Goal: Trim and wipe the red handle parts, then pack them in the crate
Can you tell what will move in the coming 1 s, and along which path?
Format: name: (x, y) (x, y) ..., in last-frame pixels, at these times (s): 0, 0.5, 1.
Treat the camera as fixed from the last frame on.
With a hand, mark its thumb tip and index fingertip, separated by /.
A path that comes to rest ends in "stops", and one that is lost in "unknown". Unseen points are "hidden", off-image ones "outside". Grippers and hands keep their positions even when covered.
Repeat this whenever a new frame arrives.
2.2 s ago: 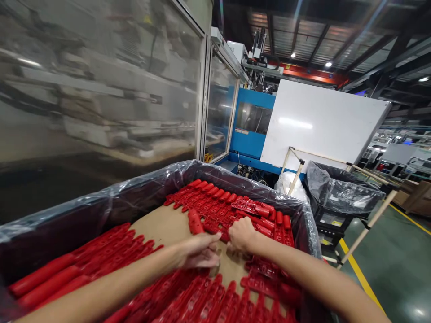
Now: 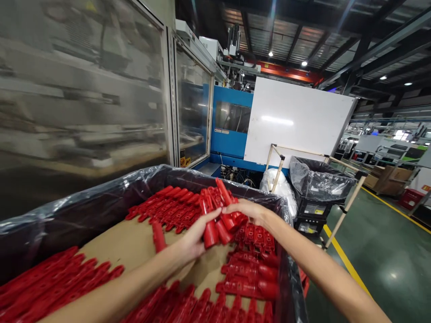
left hand: (223, 211)/(228, 213) (256, 254)/(267, 227) unknown

